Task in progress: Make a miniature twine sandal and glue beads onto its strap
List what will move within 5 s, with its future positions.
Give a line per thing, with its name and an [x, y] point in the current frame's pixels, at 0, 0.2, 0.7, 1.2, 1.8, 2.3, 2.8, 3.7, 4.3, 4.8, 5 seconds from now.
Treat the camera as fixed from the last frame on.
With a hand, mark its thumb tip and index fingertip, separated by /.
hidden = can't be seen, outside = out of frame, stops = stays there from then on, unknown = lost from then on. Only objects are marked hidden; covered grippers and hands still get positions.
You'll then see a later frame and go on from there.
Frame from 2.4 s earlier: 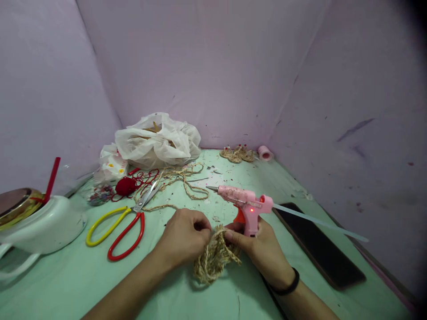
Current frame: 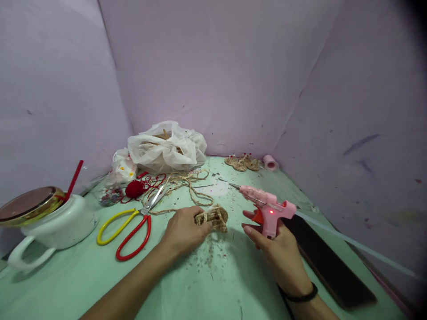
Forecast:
miniature twine sandal: [212, 219] [211, 219] [202, 215] stops
pink hot glue gun: [268, 205] [254, 206] [242, 217] [241, 217] [240, 217] [240, 218] [240, 218] [238, 220] [238, 221] [237, 222] [243, 218]
left hand: [209, 226]/[208, 226] [206, 222]/[205, 223] [201, 219]/[200, 217] [201, 219]/[200, 220] [202, 219]/[199, 220] [199, 212]/[198, 222] [199, 214]/[201, 221] [198, 215]/[198, 222] stops
right hand: [244, 224]/[250, 210] [257, 219]/[244, 212] [250, 227]/[237, 233] [247, 229]/[240, 240] [247, 226]/[238, 240] [247, 228]/[232, 234] [246, 228]/[239, 243] [243, 230]/[244, 249] [243, 232]/[231, 237] [241, 232]/[234, 244] [249, 229]/[241, 244]

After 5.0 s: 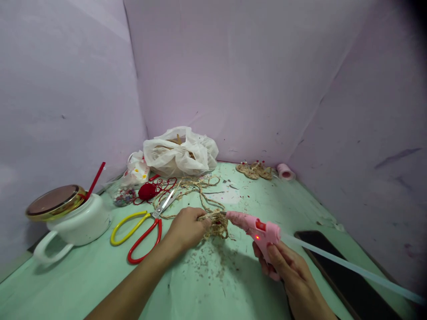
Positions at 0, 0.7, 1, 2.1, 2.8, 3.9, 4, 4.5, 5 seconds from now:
miniature twine sandal: [215, 224] [214, 224] [214, 224] [214, 225] [211, 260] [219, 261] stops
pink hot glue gun: [260, 231] [256, 231] [254, 231] [259, 226] [245, 210] stops
left hand: [209, 221]/[208, 229] [211, 221]/[209, 229] [210, 222]/[207, 231] [210, 222]/[208, 230] [206, 246]/[206, 251] [206, 272]/[213, 250] [207, 273]/[215, 249] [209, 270]/[214, 253] [211, 263]/[215, 254]
right hand: [267, 243]/[257, 259] [262, 243]/[258, 259] [261, 242]/[251, 251] [267, 236]/[259, 249] [246, 208]/[242, 217] [226, 283]/[225, 226] [225, 284]/[225, 225] [229, 284]/[222, 226] [229, 282]/[222, 227]

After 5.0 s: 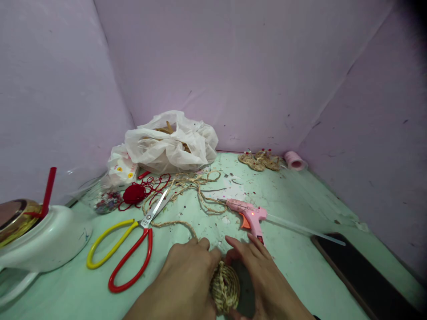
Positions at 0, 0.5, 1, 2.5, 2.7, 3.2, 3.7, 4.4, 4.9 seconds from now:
miniature twine sandal: [223, 286] [224, 291] [224, 293] [227, 296] [228, 296] [222, 291] [224, 293] [227, 251] [227, 267]
left hand: [214, 293]/[218, 276] [217, 308]/[214, 285] [219, 313]/[211, 285] [218, 318]/[220, 293] [216, 317]/[217, 286] [215, 311]/[216, 286] [205, 303]/[217, 278] [210, 252]/[207, 237] [214, 260]/[211, 250]
right hand: [236, 309]/[226, 241] [239, 309]/[227, 247] [238, 314]/[226, 252] [237, 314]/[220, 259] [240, 319]/[222, 253] [240, 314]/[222, 248] [240, 309]/[225, 251] [241, 264]/[229, 247] [253, 270]/[229, 246]

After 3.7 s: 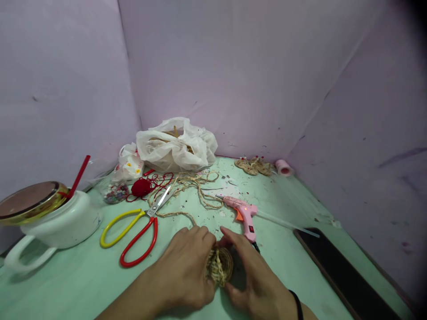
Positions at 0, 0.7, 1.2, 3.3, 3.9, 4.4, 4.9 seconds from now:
miniature twine sandal: [220, 265] [224, 230] [223, 243] [218, 235] [220, 234] [225, 240] [231, 239]
pink hot glue gun: [244, 209] [244, 209] [244, 209] [244, 209] [260, 170] [262, 184] [262, 184]
left hand: [204, 272]/[215, 254] [210, 230]/[207, 221] [213, 235]/[211, 228] [195, 239]/[209, 241] [196, 236]/[209, 238] [202, 243]/[216, 247] [207, 235]/[207, 236]
right hand: [232, 280]/[222, 230] [235, 239]/[226, 227] [244, 247]/[225, 228] unknown

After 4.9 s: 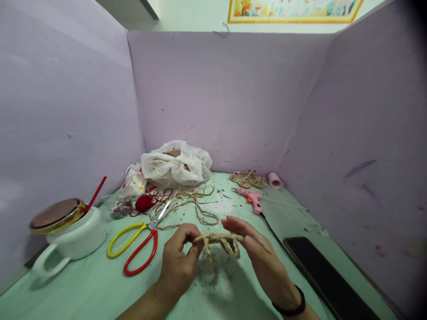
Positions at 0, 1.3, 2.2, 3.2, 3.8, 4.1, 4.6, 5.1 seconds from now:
miniature twine sandal: [218, 243] [223, 252] [223, 256] [224, 254] [220, 236] [214, 234] [222, 225] [208, 232]
left hand: [199, 241]/[199, 242] [214, 243]/[216, 241] [213, 247]/[224, 241] [210, 244]/[210, 243] [214, 242]/[212, 236] [209, 237]/[207, 230] [206, 237]/[207, 224] [214, 247]/[209, 240]
right hand: [244, 237]/[230, 220] [233, 244]/[231, 238] [233, 243]/[224, 241] [243, 253]/[241, 255] [230, 243]/[230, 235] [231, 236]/[227, 235] [230, 243]/[230, 225] [215, 247]/[213, 248]

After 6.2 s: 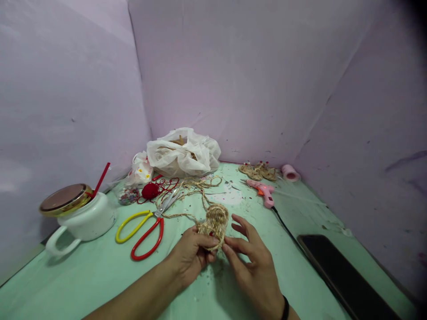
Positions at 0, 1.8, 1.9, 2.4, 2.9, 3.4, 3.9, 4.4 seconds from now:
miniature twine sandal: [214, 228] [214, 227] [214, 226] [217, 225] [221, 223] [221, 223] [223, 218] [224, 225]
left hand: [219, 242]/[218, 234] [216, 248]/[218, 239] [216, 244]/[217, 235] [222, 237]/[221, 235] [218, 234]/[215, 222] [214, 233]/[212, 232] [217, 228]/[213, 222] [207, 231]/[215, 215]
right hand: [225, 245]/[219, 243] [228, 247]/[226, 257] [226, 245]/[223, 250] [224, 236]/[225, 229] [230, 231]/[229, 232] [229, 232]/[229, 234] [239, 223]/[234, 224] [236, 228]/[234, 230]

